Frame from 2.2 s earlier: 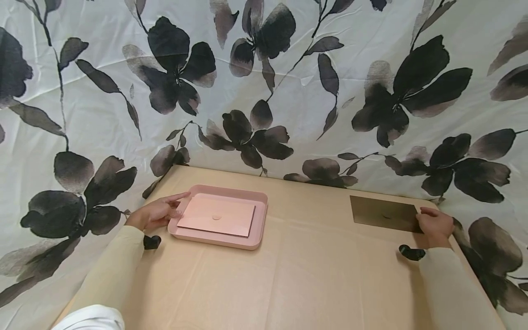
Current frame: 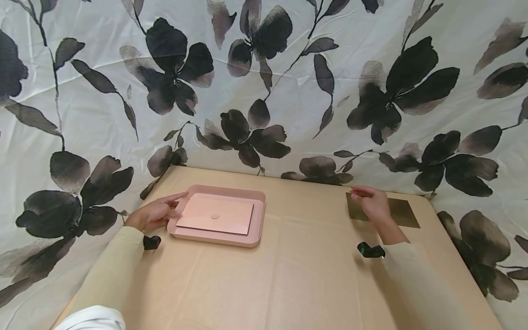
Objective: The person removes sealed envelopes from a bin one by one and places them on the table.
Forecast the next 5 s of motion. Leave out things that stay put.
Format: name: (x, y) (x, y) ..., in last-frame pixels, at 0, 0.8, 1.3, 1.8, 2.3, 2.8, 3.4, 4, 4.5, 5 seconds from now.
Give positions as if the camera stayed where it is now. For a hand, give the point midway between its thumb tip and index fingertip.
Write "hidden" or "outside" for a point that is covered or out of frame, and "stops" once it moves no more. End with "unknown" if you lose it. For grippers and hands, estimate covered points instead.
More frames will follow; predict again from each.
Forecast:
right hand: (352, 191) (335, 192) (325, 196) (314, 199) (304, 201) (292, 204) (273, 210) (255, 216) (244, 217) (243, 213)

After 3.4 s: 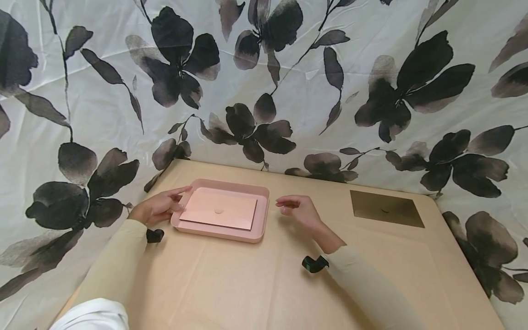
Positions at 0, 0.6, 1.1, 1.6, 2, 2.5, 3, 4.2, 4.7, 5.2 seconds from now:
pink envelope: (219, 208) (219, 208) (219, 208) (219, 208) (219, 209) (218, 209) (217, 206) (220, 205) (224, 203) (227, 201)
right hand: (277, 206) (259, 212) (248, 214) (247, 209) (247, 208) (247, 207) (247, 206) (246, 203) (251, 201) (255, 200)

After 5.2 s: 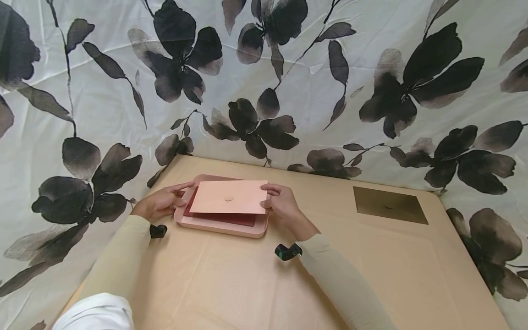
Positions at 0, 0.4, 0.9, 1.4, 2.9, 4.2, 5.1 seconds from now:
pink envelope: (230, 197) (234, 196) (240, 195) (246, 193) (264, 191) (276, 190) (286, 192)
right hand: (258, 196) (263, 194) (269, 194) (276, 193) (296, 190) (309, 190) (317, 192)

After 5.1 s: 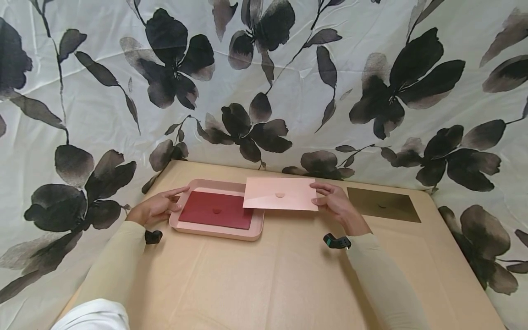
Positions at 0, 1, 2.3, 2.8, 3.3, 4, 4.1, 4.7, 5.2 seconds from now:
pink envelope: (280, 194) (290, 193) (301, 192) (304, 193) (309, 193) (314, 192) stops
right hand: (311, 193) (320, 193) (331, 193) (334, 195) (339, 194) (343, 193) stops

